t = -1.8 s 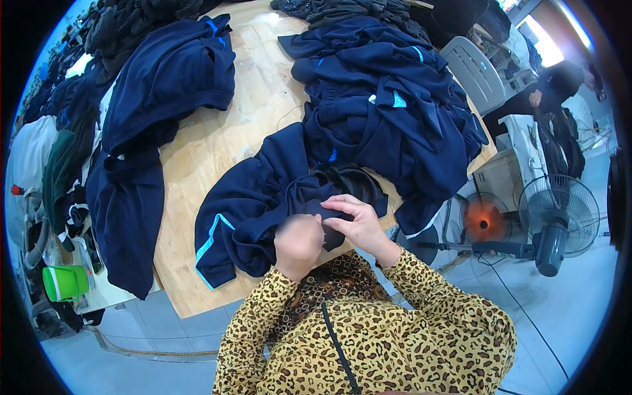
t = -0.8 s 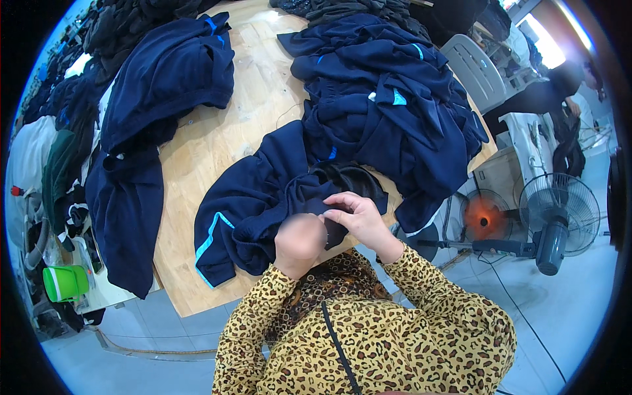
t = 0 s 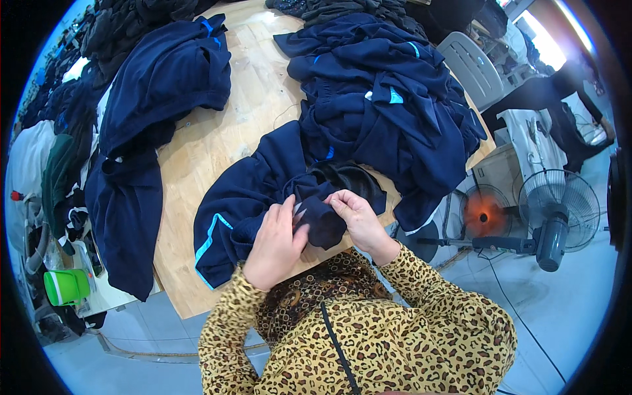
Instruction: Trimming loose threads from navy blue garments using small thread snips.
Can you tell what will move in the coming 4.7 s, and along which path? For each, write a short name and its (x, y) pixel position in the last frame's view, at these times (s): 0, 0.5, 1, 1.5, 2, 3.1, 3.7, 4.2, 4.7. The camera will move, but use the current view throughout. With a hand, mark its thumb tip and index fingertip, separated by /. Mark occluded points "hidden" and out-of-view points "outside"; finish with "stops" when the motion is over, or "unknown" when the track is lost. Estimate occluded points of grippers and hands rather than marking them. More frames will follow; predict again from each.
small metal thread snips: (297, 214) (313, 214) (312, 216) (303, 229) (293, 241) (295, 251) (297, 252) (313, 252) (318, 241)
left hand: (309, 225)/(296, 197) (312, 226)/(307, 205) (309, 226)/(308, 205) (301, 231)/(297, 218) (286, 229)/(289, 224) (293, 234)/(293, 232) (297, 236)/(296, 234) (306, 246)/(311, 235) (319, 237)/(318, 224)
right hand: (331, 199)/(325, 202) (327, 202)/(321, 204) (324, 204)/(320, 208) (327, 223)/(328, 218) (339, 215)/(343, 217) (347, 215)/(350, 219) (341, 227)/(335, 226) (331, 227)/(328, 221) (331, 230)/(329, 228)

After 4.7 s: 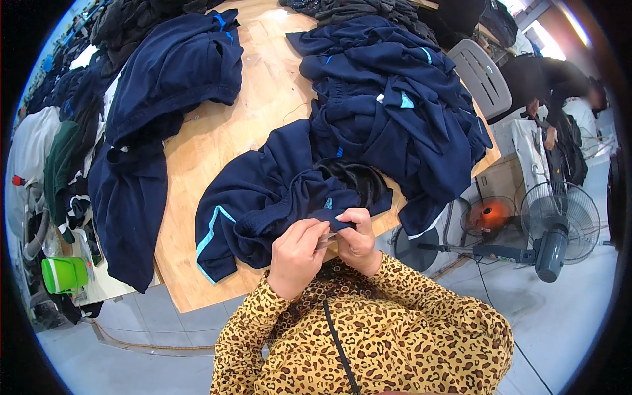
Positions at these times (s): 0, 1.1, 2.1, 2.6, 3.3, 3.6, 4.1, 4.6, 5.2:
small metal thread snips: (324, 240) hidden (324, 232) (293, 228) (316, 224) (326, 223) (296, 208) (310, 225) (316, 227)
left hand: (324, 236)/(324, 223) (323, 226)/(320, 222) (321, 221)/(320, 220) (311, 220)/(309, 213) (315, 214)/(313, 211) (322, 214)/(319, 214) (313, 208)/(314, 216) (318, 238)/(306, 217) (322, 237)/(310, 222)
right hand: (336, 230)/(334, 228) (331, 230)/(329, 225) (328, 229)/(328, 225) (326, 224)/(327, 219) (324, 226)/(327, 221) (327, 226)/(326, 221) (320, 228)/(322, 223) (323, 223)/(326, 218) (327, 227)/(327, 224)

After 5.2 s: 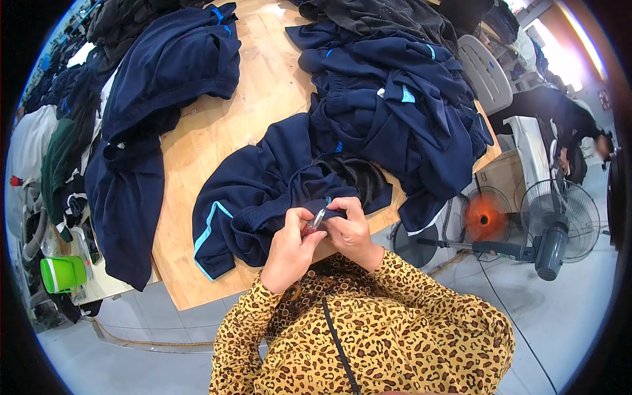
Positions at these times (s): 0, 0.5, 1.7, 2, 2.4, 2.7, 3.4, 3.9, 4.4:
small metal thread snips: (315, 222) (295, 225) (327, 229) hidden hidden hidden (312, 214) (314, 221) (316, 227)
left hand: (321, 233)/(309, 217) (312, 223)/(304, 206) (321, 220)/(326, 212) (314, 212)/(312, 208) (312, 210)/(312, 202) (319, 206)/(316, 206) (324, 209)/(319, 209) (324, 216)/(321, 211) (321, 238)/(308, 221)
right hand: (326, 223)/(326, 219) (327, 220)/(327, 214) (325, 222)/(326, 218) (322, 219)/(324, 213) (322, 218)/(324, 214) (323, 219)/(326, 213) (327, 214)/(329, 204) (330, 216)/(330, 213) (331, 207)/(330, 211)

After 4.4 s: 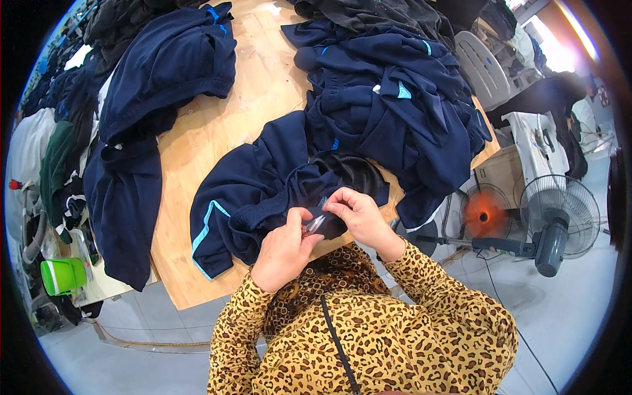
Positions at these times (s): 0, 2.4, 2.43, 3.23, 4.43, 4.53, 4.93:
small metal thread snips: (313, 225) (313, 251) (310, 252) (295, 248) hidden hidden (246, 205)
left hand: (319, 236)/(306, 219) (305, 246)/(307, 234) (302, 245)/(304, 234) (284, 241)/(291, 230) (301, 218)/(298, 216) (302, 218)/(300, 216) (272, 199)/(275, 207)
right hand: (329, 205)/(328, 208) (340, 209)/(317, 227) (342, 207)/(318, 222) (341, 195)/(330, 192) (319, 207)/(318, 199) (320, 206)/(318, 200) (328, 199)/(324, 192)

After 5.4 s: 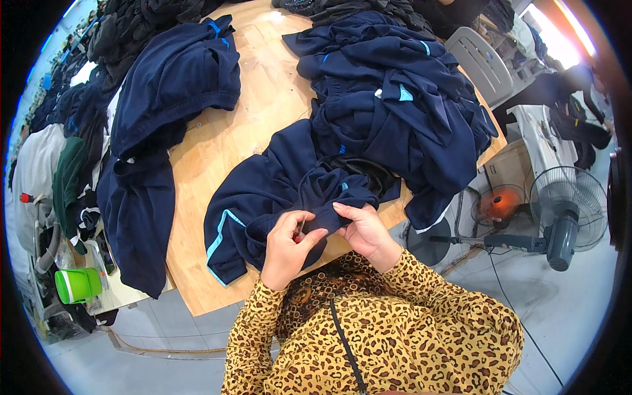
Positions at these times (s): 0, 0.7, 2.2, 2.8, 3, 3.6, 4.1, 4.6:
small metal thread snips: (299, 230) (290, 232) hidden hidden (300, 214) (310, 222) (319, 230) (320, 230)
right hand: (338, 203)/(334, 197) (343, 253)/(344, 233) (321, 240)/(322, 233) (323, 240)/(325, 235) (325, 235)/(325, 234) (328, 238)/(322, 234) stops

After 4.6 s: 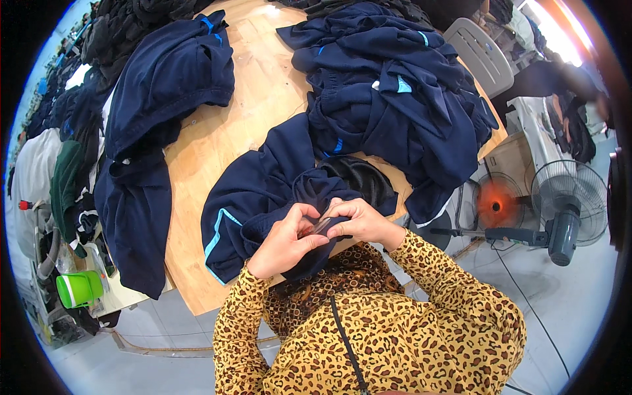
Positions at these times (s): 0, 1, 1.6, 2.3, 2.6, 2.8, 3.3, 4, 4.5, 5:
small metal thread snips: (319, 226) (297, 217) (292, 212) (301, 228) (295, 216) (291, 209) (317, 218) (315, 218) (313, 213) (305, 223)
left hand: (323, 238)/(316, 216) (320, 219)/(317, 220) (308, 210)/(310, 212) (319, 222)/(319, 215) (310, 200)/(309, 202) (309, 205)/(303, 195) (319, 229)/(319, 217) (317, 228)/(317, 210) (314, 224)/(315, 209) (330, 229)/(322, 205)
right hand: (328, 236)/(322, 229) (327, 239)/(324, 228) (328, 230)/(324, 225) (330, 228)/(324, 221) (329, 222)/(324, 217) (336, 208)/(328, 208) (331, 224)/(325, 220) (322, 223)/(317, 221) (324, 225)/(320, 222) (332, 219)/(325, 209)

